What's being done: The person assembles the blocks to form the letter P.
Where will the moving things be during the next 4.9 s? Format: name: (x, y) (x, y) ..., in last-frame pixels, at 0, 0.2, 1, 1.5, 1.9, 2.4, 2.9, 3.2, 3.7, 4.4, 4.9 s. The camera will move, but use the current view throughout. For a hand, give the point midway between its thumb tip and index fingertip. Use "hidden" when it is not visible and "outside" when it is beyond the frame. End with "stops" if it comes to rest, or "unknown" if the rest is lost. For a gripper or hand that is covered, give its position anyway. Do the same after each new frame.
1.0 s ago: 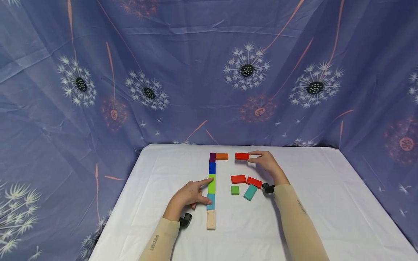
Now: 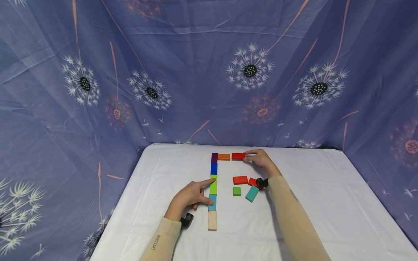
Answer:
right hand: (245, 157) (244, 158) (243, 159) (243, 156) (243, 156) (246, 166) (244, 178) (241, 186) (239, 193) (240, 194) (240, 190)

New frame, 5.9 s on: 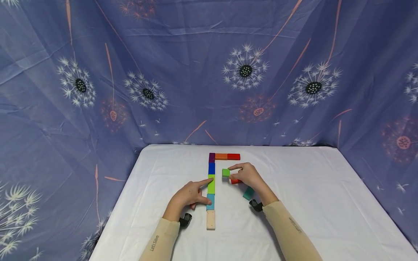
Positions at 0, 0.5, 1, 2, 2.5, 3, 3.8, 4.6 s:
right hand: (229, 175) (224, 174) (222, 176) (221, 177) (222, 173) (235, 169) (244, 176) (245, 181)

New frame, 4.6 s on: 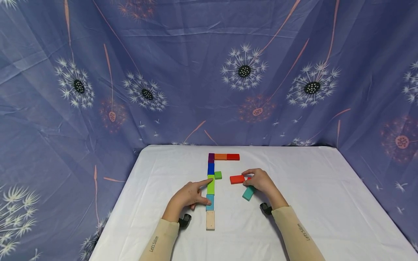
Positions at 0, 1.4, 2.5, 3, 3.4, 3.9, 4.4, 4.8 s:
orange-red rectangular block: (237, 179) (230, 174) stops
right hand: (244, 181) (236, 174) (235, 178) (235, 177) (243, 172) (255, 174) (259, 186) (254, 193)

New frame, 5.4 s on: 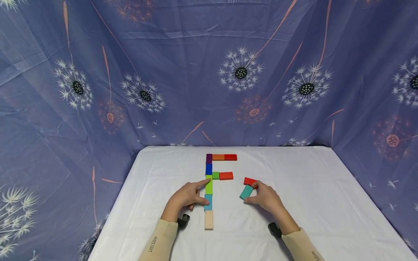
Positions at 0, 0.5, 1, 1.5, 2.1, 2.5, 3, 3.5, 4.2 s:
teal rectangular block: (246, 192) (247, 191) (245, 189) (246, 183) (247, 172) (245, 166) (242, 164) stops
right hand: (249, 197) (249, 195) (249, 191) (249, 183) (249, 171) (247, 165) (245, 163) stops

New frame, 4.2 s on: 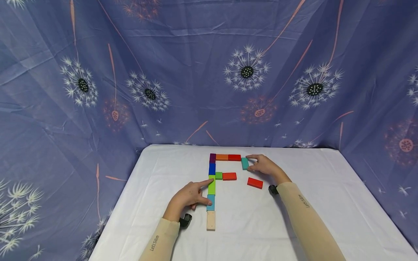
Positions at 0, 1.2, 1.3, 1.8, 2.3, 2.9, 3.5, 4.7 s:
red rectangular block: (255, 183) (255, 185) (255, 186) (254, 187) (253, 189) (249, 178) (247, 178) (245, 175)
right hand: (247, 163) (258, 181) (256, 182) (259, 188) (257, 190) (252, 181) (250, 181) (248, 180)

